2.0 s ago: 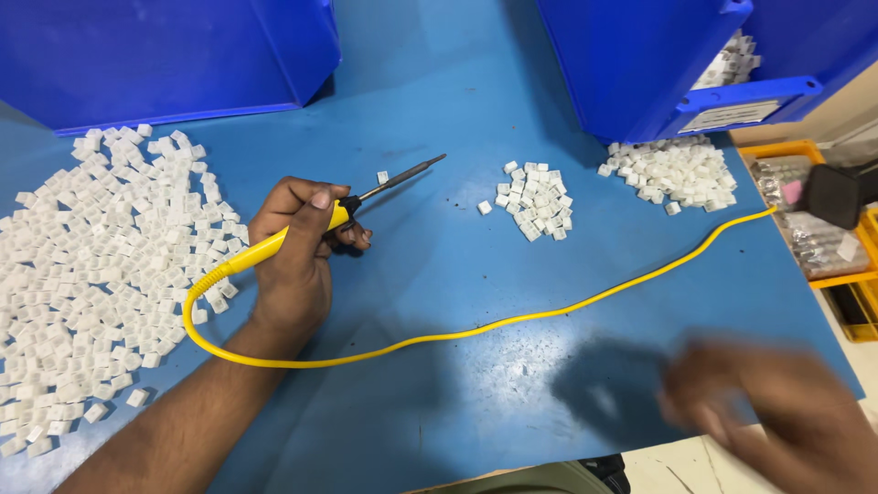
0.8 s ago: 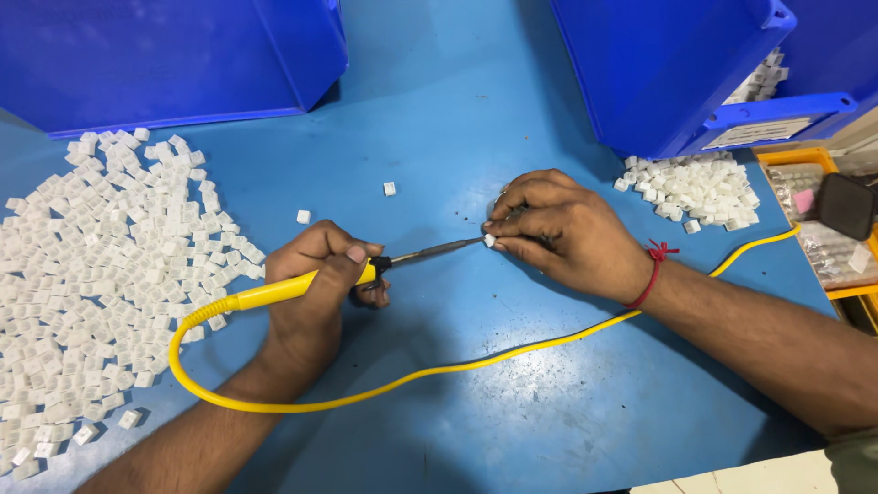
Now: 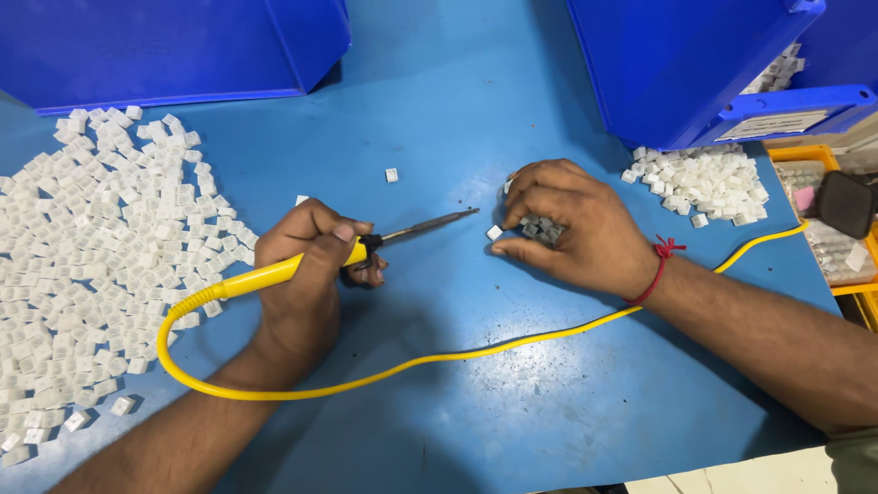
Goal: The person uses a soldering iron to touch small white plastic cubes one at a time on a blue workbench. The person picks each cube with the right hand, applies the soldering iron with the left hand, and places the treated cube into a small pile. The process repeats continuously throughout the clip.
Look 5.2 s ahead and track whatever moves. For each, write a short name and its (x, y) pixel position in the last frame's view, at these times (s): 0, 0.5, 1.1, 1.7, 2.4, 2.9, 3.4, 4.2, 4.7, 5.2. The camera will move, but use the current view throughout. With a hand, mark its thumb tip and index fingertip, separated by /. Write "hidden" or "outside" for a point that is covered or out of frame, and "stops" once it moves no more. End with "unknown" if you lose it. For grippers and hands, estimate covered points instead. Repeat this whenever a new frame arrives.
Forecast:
yellow soldering iron: (347, 254) (347, 254) (364, 265) (336, 244) (338, 244) (361, 261) (371, 265) (349, 248) (367, 264) (341, 247)
small white plastic cube: (494, 233) (493, 234) (498, 230) (471, 218) (415, 182) stops
small white plastic cube: hidden hidden hidden hidden (499, 223) (498, 225) (502, 224) (497, 229) (495, 229) (418, 193)
left hand: (345, 231)/(362, 244) (341, 231)/(359, 239) (363, 240)/(373, 258) (322, 222)/(341, 229) (326, 224)/(345, 232) (359, 237)/(374, 248) (377, 240)/(387, 255) (345, 228)/(363, 235) (369, 240)/(381, 254) (335, 227)/(354, 234)
right hand: (497, 249)/(511, 225) (501, 249)/(502, 224) (507, 241)/(505, 228) (504, 266)/(503, 225) (507, 239)/(484, 217) (509, 235)/(501, 222) (510, 233)/(504, 224) (509, 240)/(506, 223) (506, 237)/(502, 226) (505, 247)/(509, 220)

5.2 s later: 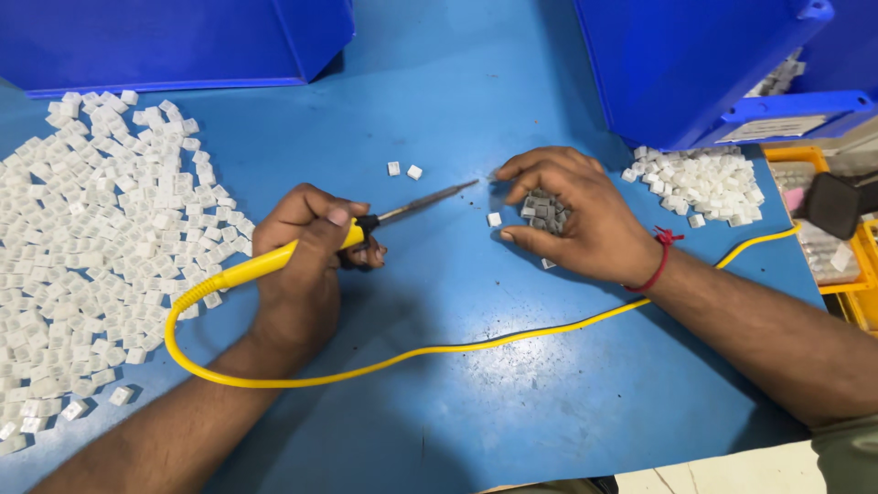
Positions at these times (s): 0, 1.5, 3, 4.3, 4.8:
small white plastic cube: hidden (495, 212) (496, 220) (453, 191) (429, 176)
right hand: (504, 239)/(509, 212) (502, 227)/(494, 209) (502, 236)/(510, 219) (503, 243)/(503, 190) (508, 233)/(512, 219)

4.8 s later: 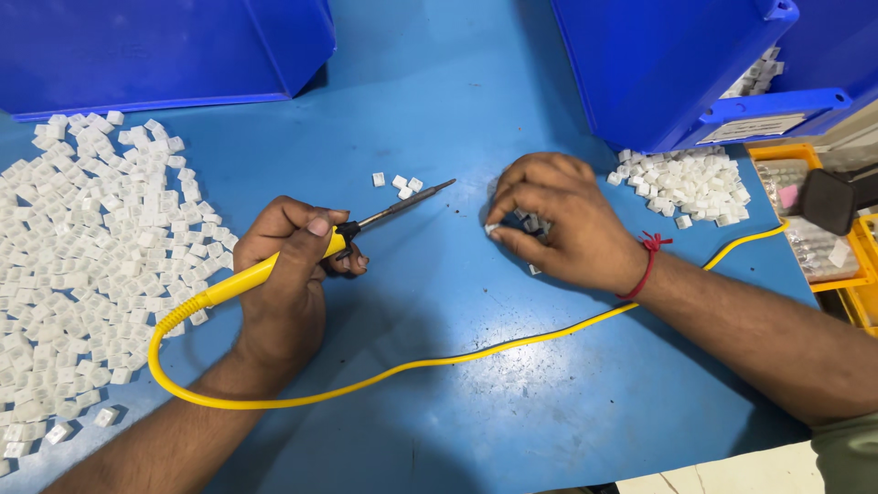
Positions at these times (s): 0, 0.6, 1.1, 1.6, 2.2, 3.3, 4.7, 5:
yellow soldering iron: (327, 244) (331, 253) (350, 264) (359, 264) (336, 248) (344, 256) (336, 247) (350, 265)
small white plastic cube: (491, 228) (488, 233) (488, 233) (488, 231) (487, 234) (485, 229) (406, 205) (406, 205)
left hand: (318, 224)/(339, 226) (328, 232)/(347, 238) (356, 243)/(367, 255) (366, 244)/(374, 256) (335, 226)/(353, 233) (342, 234)/(356, 244) (329, 226)/(348, 233) (353, 243)/(367, 254)

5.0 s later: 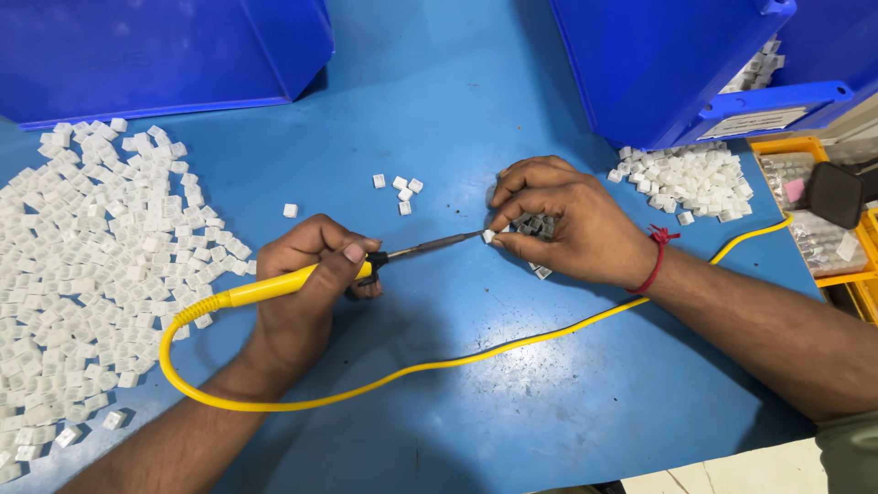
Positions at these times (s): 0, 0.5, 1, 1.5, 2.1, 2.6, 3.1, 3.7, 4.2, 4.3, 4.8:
yellow soldering iron: (351, 268) (359, 272) (335, 252) (338, 249) (352, 269) (354, 271) (328, 248) (337, 253) (360, 266) (361, 265) (352, 259)
small white plastic cube: (488, 236) (490, 235) (486, 237) (487, 237) (488, 237) (486, 235) (463, 220) (425, 194) stops
left hand: (354, 245)/(367, 257) (365, 251)/(375, 261) (334, 230)/(350, 238) (333, 228)/(351, 236) (353, 245)/(367, 259) (357, 248)/(370, 260) (321, 228)/(340, 233) (333, 234)/(352, 240) (365, 243)/(377, 251) (367, 243)/(378, 253) (353, 237)/(370, 246)

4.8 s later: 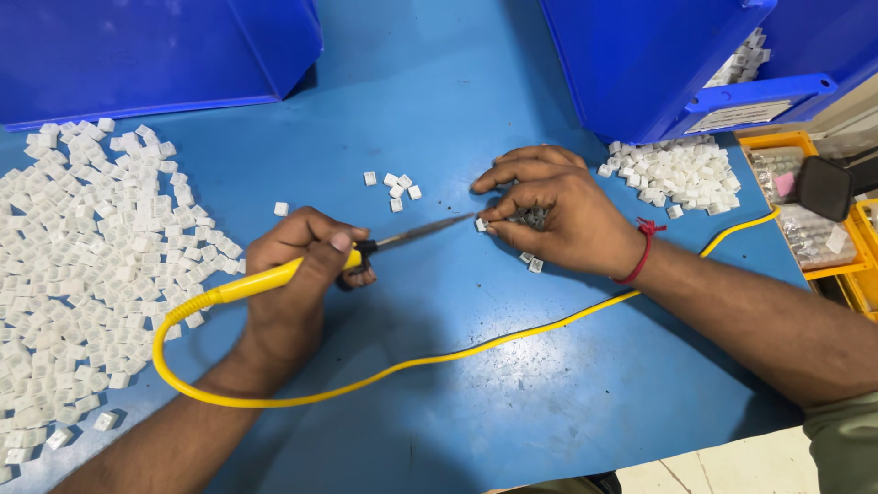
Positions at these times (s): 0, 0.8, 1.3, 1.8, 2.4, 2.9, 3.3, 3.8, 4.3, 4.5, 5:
yellow soldering iron: (342, 258) (330, 256) (345, 264) (329, 249) (319, 246) (349, 263) (354, 264) (329, 244) (329, 246) (338, 260) (344, 265)
small white plastic cube: (481, 225) (480, 228) (480, 226) (408, 168) stops
small white plastic cube: hidden hidden hidden hidden (502, 204) (482, 223) stops
left hand: (342, 236)/(360, 245) (328, 233)/(345, 241) (348, 240)/(363, 255) (323, 231)/(343, 238) (309, 227)/(330, 228) (352, 241)/(364, 252) (363, 244)/(373, 252) (325, 228)/(344, 232) (325, 227)/(344, 233) (335, 237)/(353, 247) (349, 242)/(363, 253)
right hand: (492, 235)/(490, 227) (489, 238)/(484, 229) (490, 234)/(490, 231) (485, 246)/(488, 227) (508, 218)/(505, 200) (492, 234)/(485, 224) (493, 234)/(486, 226) (488, 238)/(488, 214) (488, 239)/(483, 226) (491, 236)/(487, 228) (490, 236)/(489, 231)

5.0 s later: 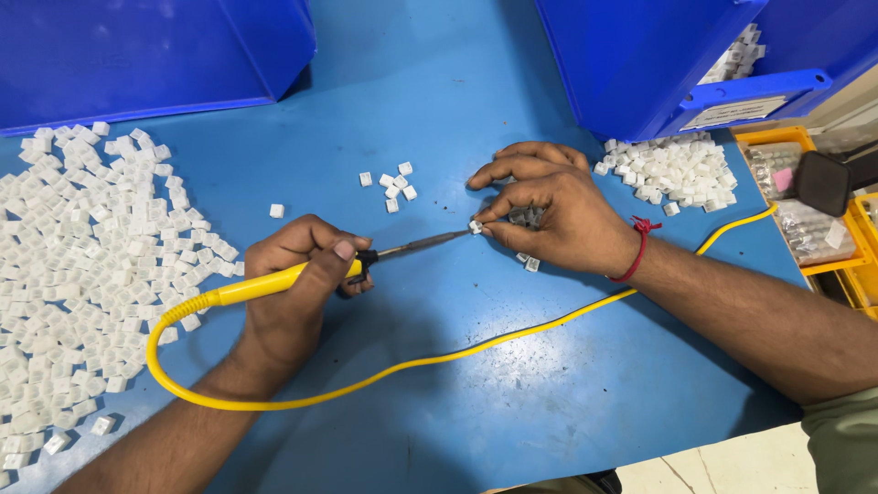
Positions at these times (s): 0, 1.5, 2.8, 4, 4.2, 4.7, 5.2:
yellow soldering iron: (342, 268) (322, 250) (342, 269) (328, 260) (327, 262) (340, 273) (333, 266)
small white plastic cube: (476, 226) (426, 224) stops
small white plastic cube: hidden (486, 222) (478, 233) stops
left hand: (346, 244)/(360, 255) (315, 230)/(335, 234) (342, 248)/(358, 257) (324, 240)/(343, 246) (325, 242)/(342, 249) (344, 252)/(358, 261) (331, 243)/(347, 254)
right hand: (488, 237)/(487, 232) (487, 236)/(483, 192) (487, 245)/(490, 240) stops

